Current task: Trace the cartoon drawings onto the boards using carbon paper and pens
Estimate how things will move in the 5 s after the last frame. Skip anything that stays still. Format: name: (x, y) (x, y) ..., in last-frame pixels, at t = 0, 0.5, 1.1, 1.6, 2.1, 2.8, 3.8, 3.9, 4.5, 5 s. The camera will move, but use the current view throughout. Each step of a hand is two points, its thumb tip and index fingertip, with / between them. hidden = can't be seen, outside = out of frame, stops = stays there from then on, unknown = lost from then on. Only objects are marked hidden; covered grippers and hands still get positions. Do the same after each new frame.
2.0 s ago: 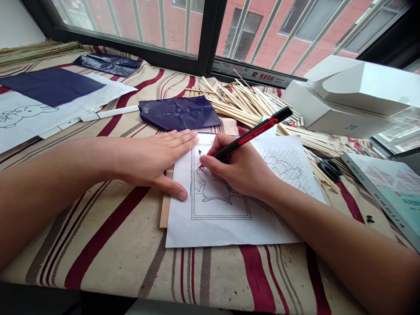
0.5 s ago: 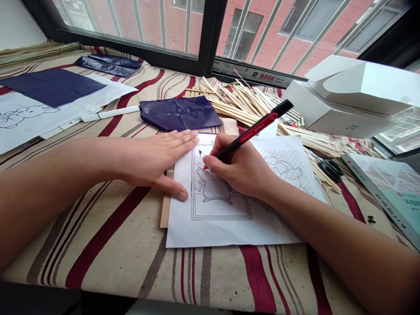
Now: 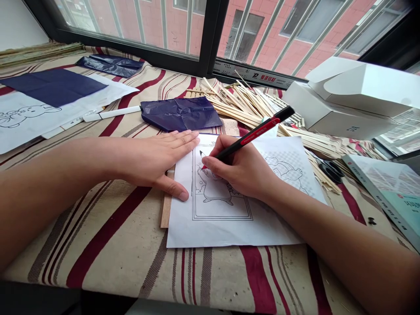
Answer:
right hand: (201, 161)/(215, 162) (200, 162)/(216, 160) (197, 166)/(214, 162) (198, 166)/(213, 164) (198, 165)/(214, 166) (198, 167)/(213, 167) (194, 170)/(213, 165) stops

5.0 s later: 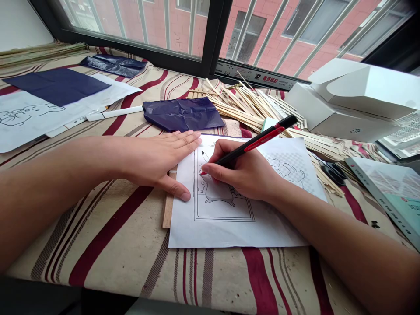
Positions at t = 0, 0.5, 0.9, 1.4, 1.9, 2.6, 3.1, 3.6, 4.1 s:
right hand: (196, 173)/(216, 168) (196, 170)/(215, 166) (198, 171)/(217, 168) (200, 174)/(219, 170) (197, 170)/(215, 167) (204, 178)/(219, 173) (204, 179)/(220, 172) (200, 176)/(216, 172) (196, 172)/(215, 167)

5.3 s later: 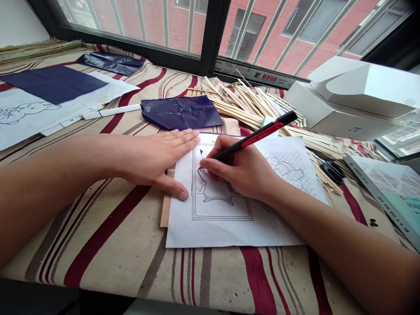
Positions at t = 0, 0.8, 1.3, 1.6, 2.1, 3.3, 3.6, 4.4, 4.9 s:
black and red pen: (247, 142) (250, 139) (250, 136) (250, 139) (250, 137) (250, 141) (250, 142) (255, 137) (252, 139)
right hand: (195, 168)/(215, 163) (202, 162)/(216, 163) (206, 162)/(218, 163) (200, 164)/(216, 163) (204, 163)/(219, 163) (198, 167)/(216, 164) (197, 167)/(215, 163) (201, 160)/(220, 159) (201, 165)/(219, 162)

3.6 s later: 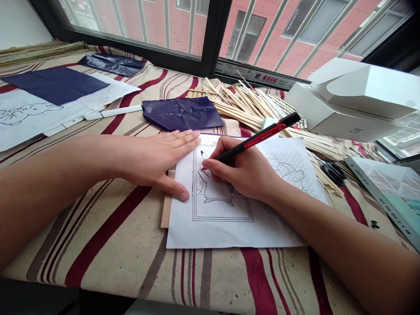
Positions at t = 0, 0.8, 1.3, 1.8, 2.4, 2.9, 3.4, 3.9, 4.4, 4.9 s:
right hand: (198, 168)/(216, 164) (202, 161)/(221, 160) (202, 166)/(219, 163) (202, 169)/(220, 165) (202, 169)/(220, 166) (206, 171)/(225, 168) (202, 170)/(221, 167) (200, 166)/(220, 163) (201, 164)/(220, 163) (204, 159)/(221, 158)

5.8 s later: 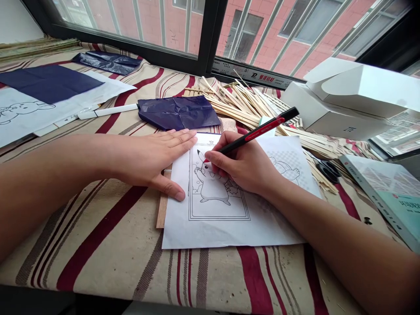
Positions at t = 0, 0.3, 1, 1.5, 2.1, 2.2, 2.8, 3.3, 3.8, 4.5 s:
right hand: (198, 158)/(217, 156) (197, 163)/(217, 161) (196, 168)/(217, 165) (196, 166)/(215, 163) (201, 165)/(218, 163) (202, 165)/(219, 163) (203, 164)/(220, 163) (200, 171)/(218, 166) stops

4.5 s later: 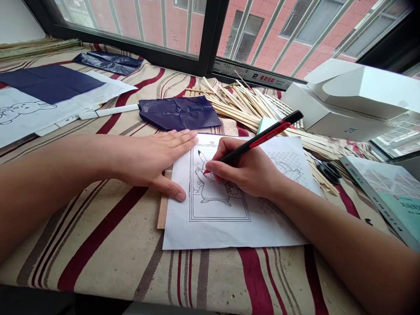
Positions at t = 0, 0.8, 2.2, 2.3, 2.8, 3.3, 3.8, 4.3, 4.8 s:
black and red pen: (253, 144) (252, 139) (252, 139) (252, 139) (259, 134) (241, 123) (236, 124) stops
right hand: (198, 172)/(218, 166) (200, 167)/(221, 163) (204, 155)/(218, 157) (204, 156)/(218, 157) (206, 142)/(225, 148) (196, 149)/(215, 146) (195, 153)/(212, 150) (197, 156)/(213, 152) (197, 156)/(212, 153)

